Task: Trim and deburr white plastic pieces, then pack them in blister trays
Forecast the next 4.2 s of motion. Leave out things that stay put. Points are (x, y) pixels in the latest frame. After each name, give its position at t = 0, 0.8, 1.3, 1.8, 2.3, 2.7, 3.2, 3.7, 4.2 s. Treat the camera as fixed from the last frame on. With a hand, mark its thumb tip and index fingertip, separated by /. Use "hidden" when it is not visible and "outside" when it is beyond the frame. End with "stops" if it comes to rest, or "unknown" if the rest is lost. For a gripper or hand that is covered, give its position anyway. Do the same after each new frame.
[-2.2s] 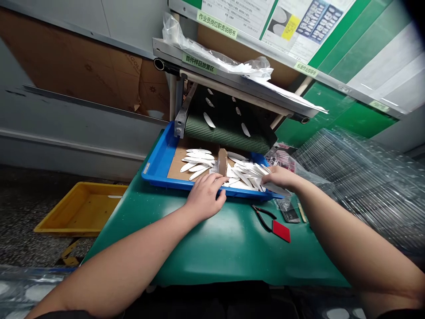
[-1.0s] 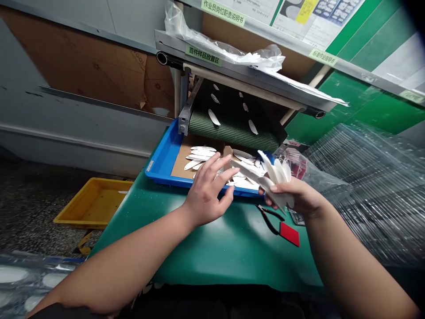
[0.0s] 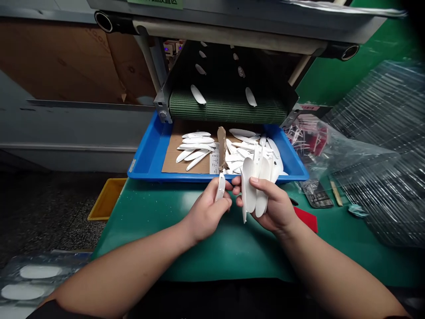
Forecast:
bunch of white plastic pieces: (256, 184) (247, 193) (243, 191) (246, 189) (246, 183) (244, 183) (245, 184) (240, 186) (239, 193)
left hand: (230, 199)/(230, 191) (227, 197)/(229, 185) (231, 202)/(221, 195) (236, 204)/(231, 188) (236, 198)/(235, 179) (238, 199)/(233, 177) (233, 190)/(228, 174) (236, 190)/(238, 183) (240, 197)/(242, 185)
right hand: (250, 178)/(237, 180) (242, 189)/(230, 183) (235, 189)/(231, 182) (234, 192)/(228, 184) (237, 187)/(232, 184) (234, 188)/(232, 189) (238, 186)/(232, 185) (230, 201)/(230, 205) (234, 217)/(233, 214)

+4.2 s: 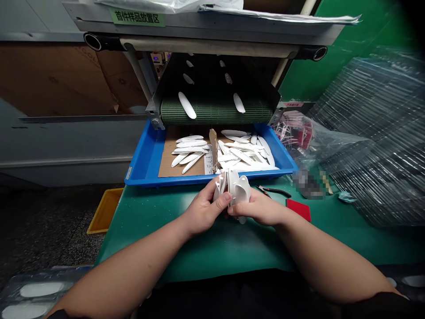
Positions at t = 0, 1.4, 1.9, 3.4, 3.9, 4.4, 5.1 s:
bunch of white plastic pieces: (232, 190) (215, 183) (223, 188) (224, 197) (221, 196) (220, 196) (208, 185)
left hand: (231, 193)/(234, 182) (221, 181)/(214, 172) (232, 191)/(227, 179) (225, 184)/(234, 183) (227, 182)/(230, 180) (226, 182)/(227, 180) (218, 180)/(218, 169)
right hand: (228, 213)/(228, 210) (225, 187)/(227, 187) (230, 180)/(232, 182) (236, 201)/(223, 204) (239, 191)/(225, 184) (242, 182)/(235, 168) (224, 200)/(216, 175)

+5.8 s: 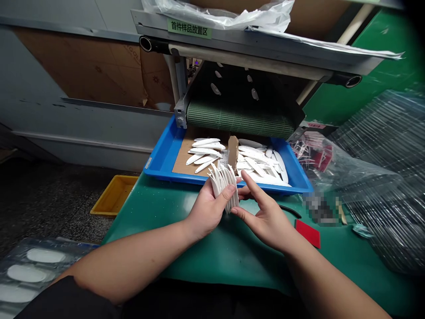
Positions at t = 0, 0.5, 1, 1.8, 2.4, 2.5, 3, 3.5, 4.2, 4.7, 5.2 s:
bunch of white plastic pieces: (224, 186) (225, 184) (240, 200) (243, 203) (249, 215) (248, 214) (250, 214) (247, 216) (252, 219) (250, 221) (252, 227)
left hand: (235, 185)/(232, 174) (238, 187)/(233, 178) (249, 209)/(244, 200) (254, 212)/(242, 204) (252, 224)/(246, 224) (252, 226)/(243, 226) (254, 228)/(249, 223) (251, 227)/(245, 230) (255, 234)/(263, 218) (251, 235)/(259, 232) (251, 240)/(260, 239)
right hand: (234, 210)/(240, 173) (233, 209)/(234, 177) (245, 206)/(240, 193) (251, 211)/(245, 195) (246, 225)/(238, 200) (245, 227)/(237, 200) (245, 226)/(237, 202) (241, 228)/(233, 200) (239, 232)/(231, 206) (238, 233)/(228, 206) (241, 241)/(230, 212)

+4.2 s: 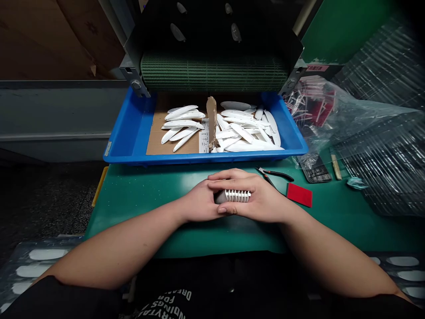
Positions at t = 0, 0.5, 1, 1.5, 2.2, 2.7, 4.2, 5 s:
bunch of white plastic pieces: (234, 196) (233, 198) (235, 204) (234, 206) (220, 192) (212, 183) stops
single white plastic piece: hidden hidden hidden hidden hidden (244, 125) (219, 168) hidden
left hand: (239, 210)/(248, 191) (236, 211)/(245, 206) (237, 215)/(247, 212) unknown
right hand: (219, 212)/(206, 186) (217, 214)/(203, 187) (220, 223)/(204, 194) (215, 223)/(202, 199) (265, 131)/(262, 132) (241, 131)/(245, 128) (227, 191)/(218, 168) (260, 136)/(265, 133)

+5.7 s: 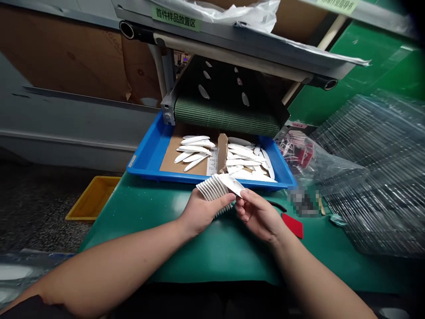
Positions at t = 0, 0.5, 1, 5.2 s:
bunch of white plastic pieces: (214, 194) (220, 195) (221, 199) (233, 212)
single white plastic piece: (231, 184) (231, 190) (233, 195) hidden
left hand: (236, 196)/(232, 188) (241, 205)/(237, 191) (246, 211)/(240, 195) (248, 228)/(243, 212)
right hand: (242, 191)/(244, 198) (239, 206)/(238, 219) (237, 212)/(238, 225) unknown

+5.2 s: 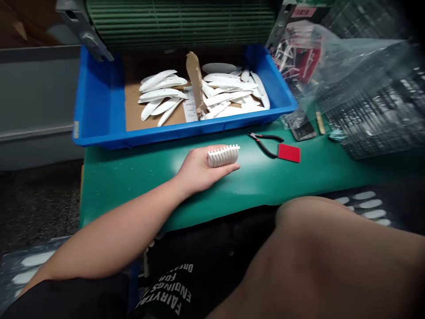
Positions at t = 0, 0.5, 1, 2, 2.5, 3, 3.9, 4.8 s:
bunch of white plastic pieces: (223, 156) (222, 154) (219, 153) (220, 167) (226, 172) (232, 179) (233, 178) hidden
flat red scraper: (289, 153) (289, 153) (289, 153) (243, 139) (245, 141) (241, 130) (242, 142) (250, 144)
left hand: (242, 168)/(235, 153) (247, 166)/(236, 151) (244, 162)/(234, 150) (245, 171)/(240, 162) (245, 183)/(240, 175) (249, 189)/(241, 181) (249, 191)/(238, 186) unknown

